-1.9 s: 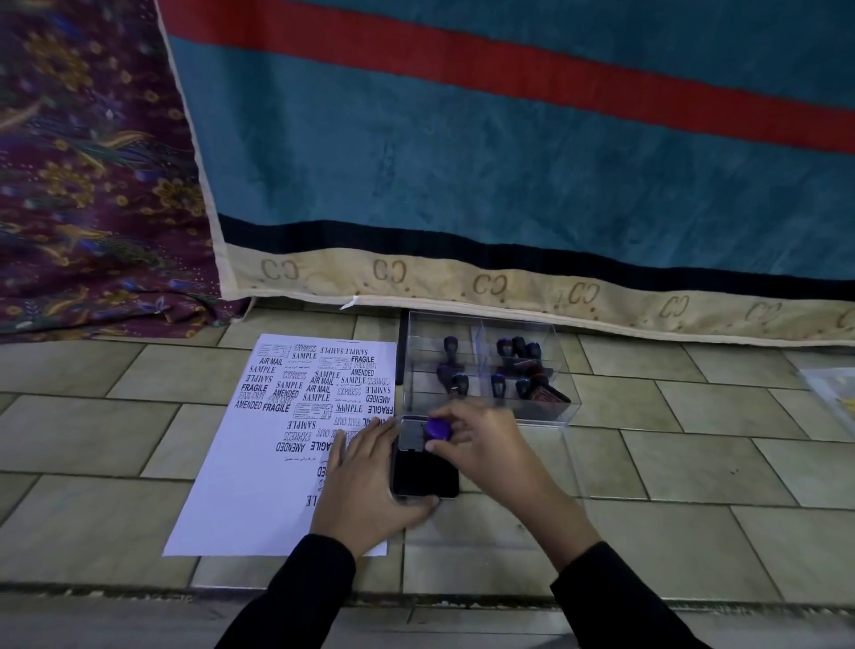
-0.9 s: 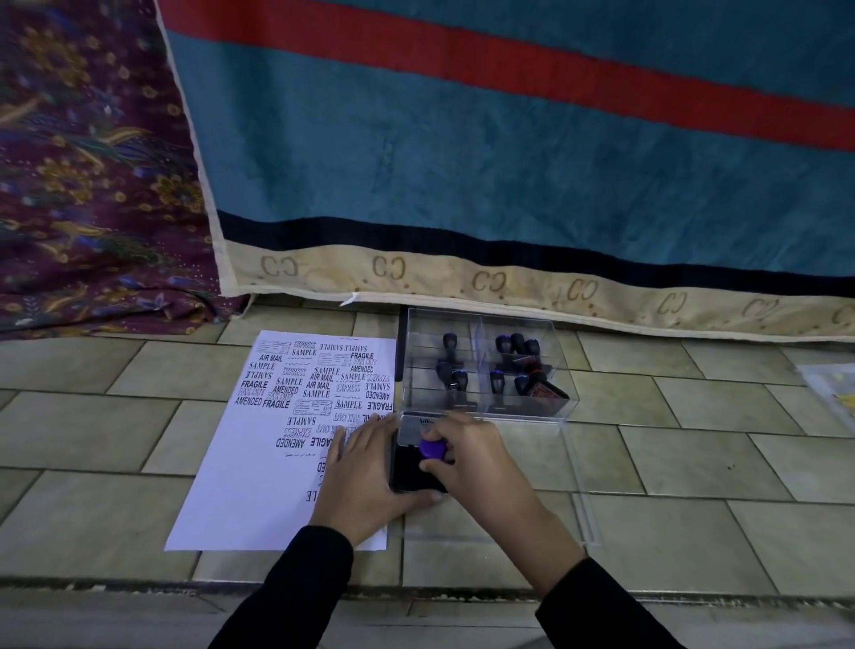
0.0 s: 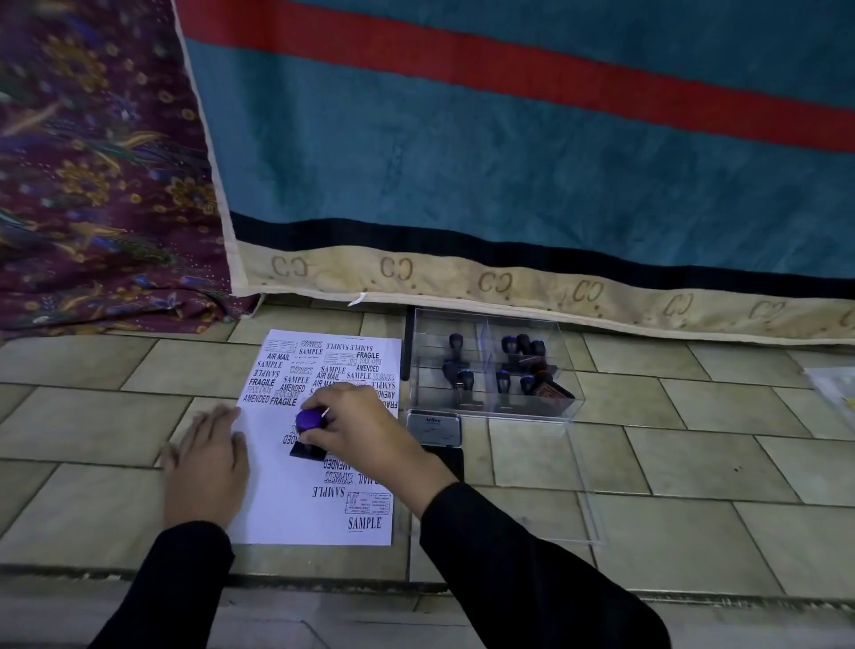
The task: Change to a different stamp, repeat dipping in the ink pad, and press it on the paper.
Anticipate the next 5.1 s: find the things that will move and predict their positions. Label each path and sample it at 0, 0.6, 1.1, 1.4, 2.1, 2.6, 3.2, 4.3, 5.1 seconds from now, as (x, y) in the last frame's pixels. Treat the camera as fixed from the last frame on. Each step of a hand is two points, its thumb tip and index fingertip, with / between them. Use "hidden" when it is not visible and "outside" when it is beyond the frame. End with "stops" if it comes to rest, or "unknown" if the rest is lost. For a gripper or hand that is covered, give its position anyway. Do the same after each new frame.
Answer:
purple-topped rubber stamp: (310, 432) (301, 442) (300, 446) (302, 446) (439, 335) (434, 343) stops
blue-topped rubber stamp: (452, 371) (452, 371) (452, 371) (452, 371) (452, 371) (452, 371) hidden (439, 405) (438, 448)
left hand: (232, 441)/(234, 414) (232, 440)/(233, 412) (233, 440)/(234, 413) (233, 440)/(233, 413) (233, 438)/(233, 412) (234, 426)/(229, 407) (440, 479)/(401, 401) (436, 486)/(407, 415) (435, 486)/(406, 415)
right hand: (305, 432)/(306, 409) (300, 441)/(298, 418) (303, 448)/(299, 425) (307, 447)/(298, 431) (444, 330)/(444, 322) (454, 327)/(443, 316) (436, 364)/(449, 356) (440, 406)/(432, 384) (430, 446)/(425, 424)

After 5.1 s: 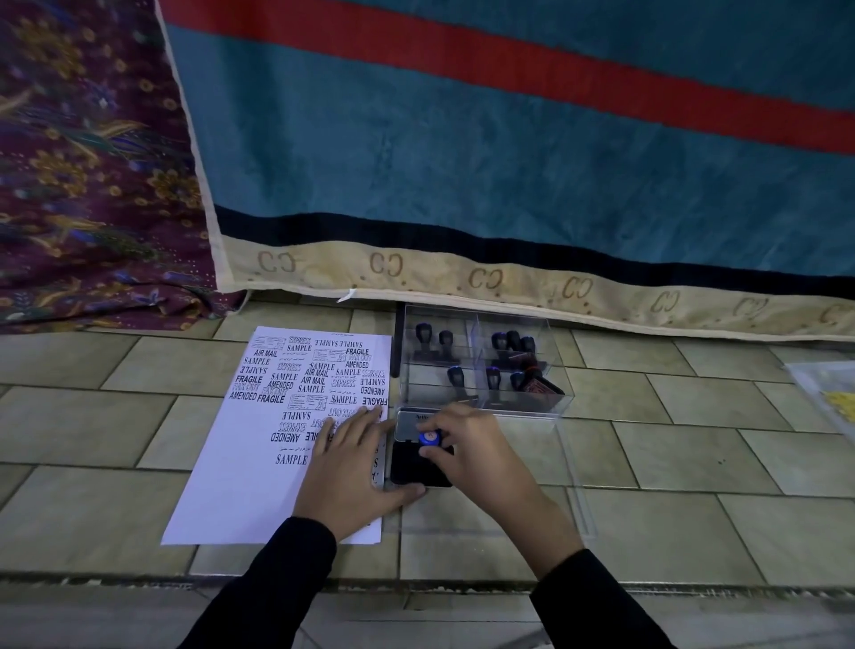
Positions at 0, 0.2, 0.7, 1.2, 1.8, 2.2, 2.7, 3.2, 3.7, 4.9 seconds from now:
blue-topped rubber stamp: (429, 446) (428, 445) (429, 450) (313, 439) (288, 455) (286, 463) (283, 465) (452, 310) (449, 328) (435, 339)
left hand: (426, 484)/(396, 412) (426, 485)/(397, 412) (361, 415)/(370, 386) (224, 441)/(228, 410) (224, 442)/(227, 411) (223, 441)/(226, 412) (225, 439)/(227, 411) (256, 410)/(246, 391) (442, 487)/(400, 400) (434, 483)/(397, 401)
right hand: (420, 444)/(415, 421) (421, 444)/(417, 423) (421, 452)/(417, 425) (314, 431)/(306, 413) (289, 445)/(280, 433) (290, 450)/(280, 435) (296, 453)/(281, 439) (455, 304)/(455, 291) (454, 320)/(448, 315) (460, 359)/(458, 349)

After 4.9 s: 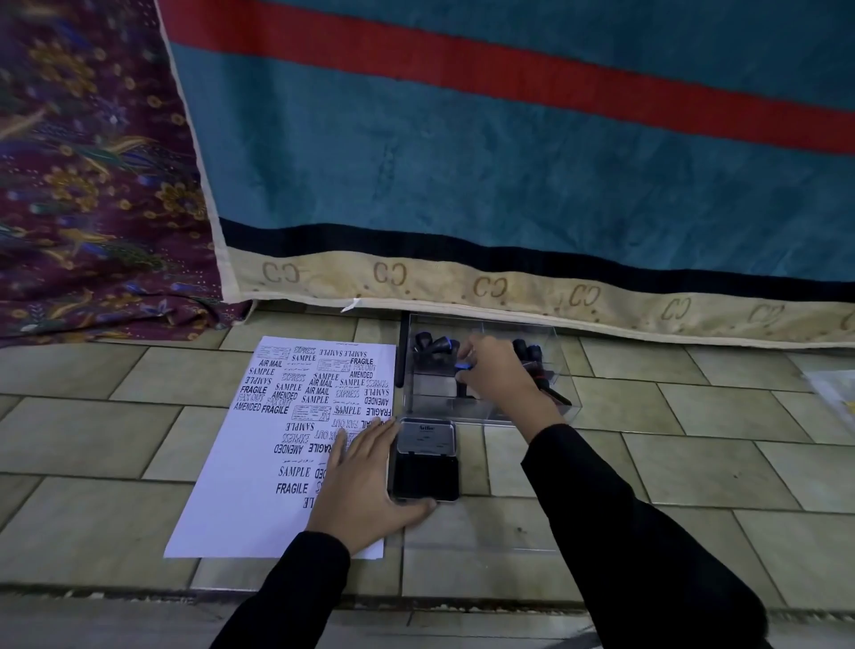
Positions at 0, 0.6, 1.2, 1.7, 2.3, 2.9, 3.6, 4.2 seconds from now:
light-blue-topped rubber stamp: (462, 376) (433, 454) (426, 466) (428, 467) (315, 498) (310, 507) (411, 339) (463, 341)
left hand: (437, 497)/(400, 412) (437, 498)/(401, 416) (430, 496)/(401, 419) (245, 421)/(258, 393) (245, 451)/(243, 426) stops
right hand: (464, 370)/(463, 359) (426, 452)/(429, 437) (423, 457)/(429, 453) (429, 462)/(426, 449) (320, 486)/(315, 473) (320, 492)/(321, 500) (419, 334)/(425, 313) (470, 333)/(463, 329)

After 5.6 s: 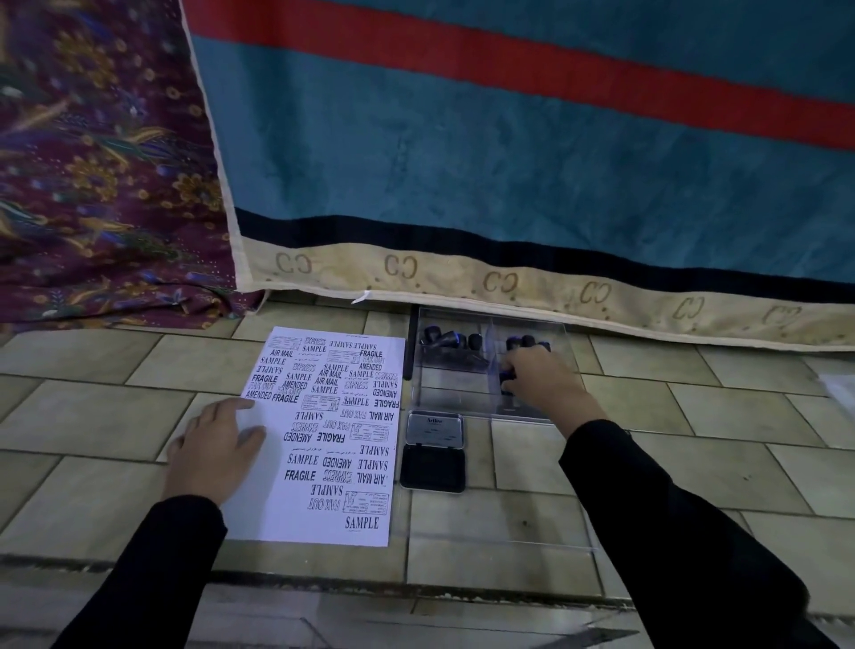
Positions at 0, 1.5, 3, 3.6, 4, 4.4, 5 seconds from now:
purple-topped rubber stamp: (508, 383) (438, 454) (312, 513) (315, 518) (390, 384) (447, 362) (427, 385)
left hand: (256, 429)/(249, 405) (427, 490)/(406, 424) (262, 430)/(260, 406) (262, 431)/(260, 407) stops
right hand: (506, 378)/(512, 370) (435, 450)/(438, 437) (315, 509)/(311, 490) (318, 514)/(311, 498) (397, 379)/(401, 350) (447, 358)/(452, 348) (444, 367)/(443, 359)

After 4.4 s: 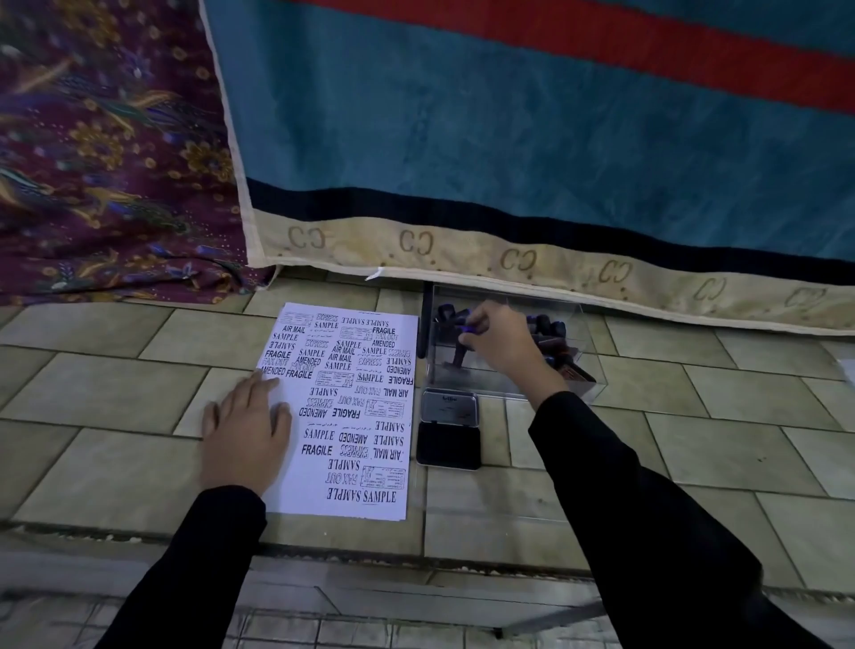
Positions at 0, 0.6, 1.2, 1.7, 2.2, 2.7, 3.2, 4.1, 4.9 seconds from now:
purple-topped rubber stamp: (465, 340) (442, 363) stops
large red-knobbed rubber stamp: (572, 371) (572, 371) (572, 371) (569, 354) (553, 353) (462, 403) (451, 435) (448, 442) (445, 440)
left hand: (281, 407)/(276, 386) (282, 408)/(277, 389) (283, 404)/(271, 378) (390, 407)/(376, 375) (448, 469)/(421, 394) stops
right hand: (463, 336)/(468, 327) (460, 345)/(458, 338) (572, 338)/(571, 335) (563, 352)/(562, 340) (546, 346)/(550, 332) (462, 398)/(457, 373) (445, 427)/(446, 411) (442, 432)/(446, 424) (445, 428)/(451, 426)

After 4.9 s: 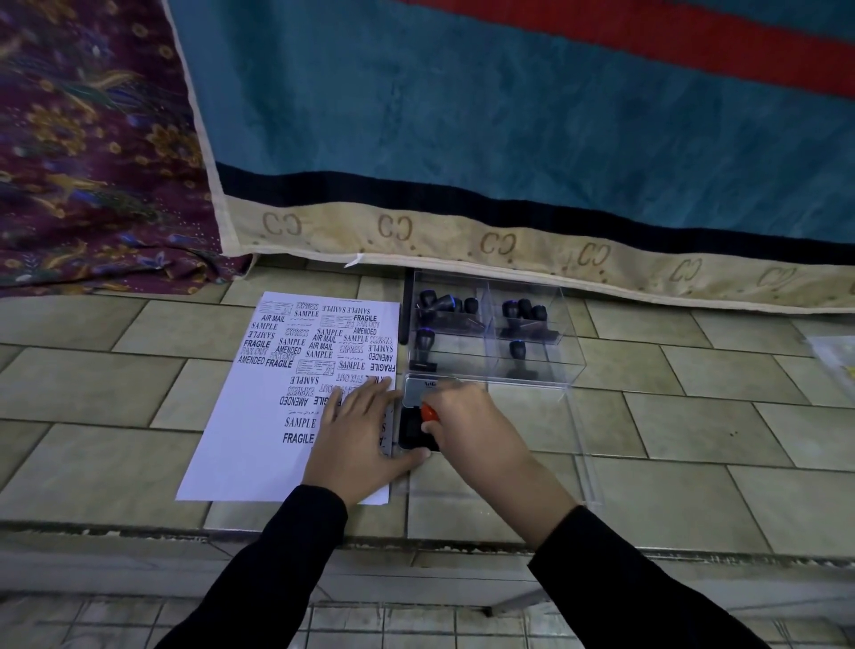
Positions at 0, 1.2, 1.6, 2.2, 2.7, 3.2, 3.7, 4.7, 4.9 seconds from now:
large red-knobbed rubber stamp: (426, 424) (281, 430) (276, 441) (276, 446) (277, 442) (295, 400) (473, 332) (460, 354) (461, 356)
left hand: (428, 449)/(402, 387) (225, 400)/(224, 383) (223, 401)/(225, 382) (224, 401)/(223, 380) (224, 399)/(223, 380) (224, 400)/(224, 382) (223, 401)/(226, 382) (222, 387)/(218, 364) (206, 376)/(207, 355)
right hand: (426, 412)/(432, 410) (274, 424)/(275, 402) (268, 438)/(268, 413) (276, 445)/(272, 421) (274, 443)/(272, 413) (300, 381)/(299, 361) (476, 325)/(473, 310) (463, 335)/(459, 337) (500, 310)/(483, 312)

